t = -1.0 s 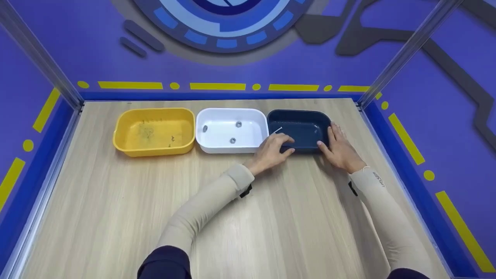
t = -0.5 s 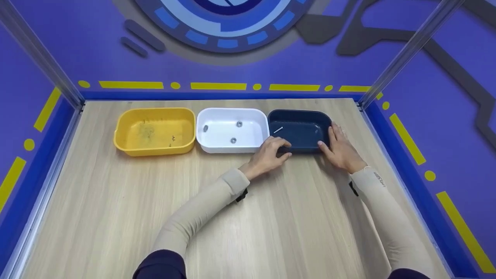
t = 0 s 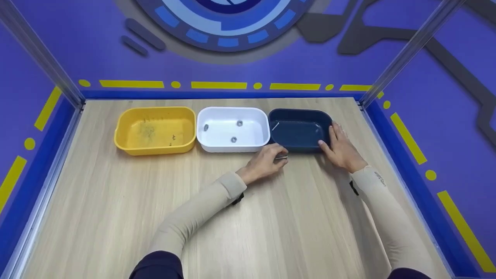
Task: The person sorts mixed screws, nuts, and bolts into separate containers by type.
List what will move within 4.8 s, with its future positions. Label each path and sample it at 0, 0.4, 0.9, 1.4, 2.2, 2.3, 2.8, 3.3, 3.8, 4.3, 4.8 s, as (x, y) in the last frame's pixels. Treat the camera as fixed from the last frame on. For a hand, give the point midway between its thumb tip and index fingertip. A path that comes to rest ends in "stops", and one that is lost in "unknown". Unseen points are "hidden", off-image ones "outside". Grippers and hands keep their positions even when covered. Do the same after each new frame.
silver bolt: (281, 157) (281, 158) (281, 158) (283, 159) (284, 161) (285, 163) (292, 160) (300, 146) (302, 129) (301, 119) hidden
left hand: (289, 160) (284, 162) (282, 162) (285, 163) (285, 165) (286, 165) (293, 163) (301, 148) (303, 132) (302, 122) (298, 122)

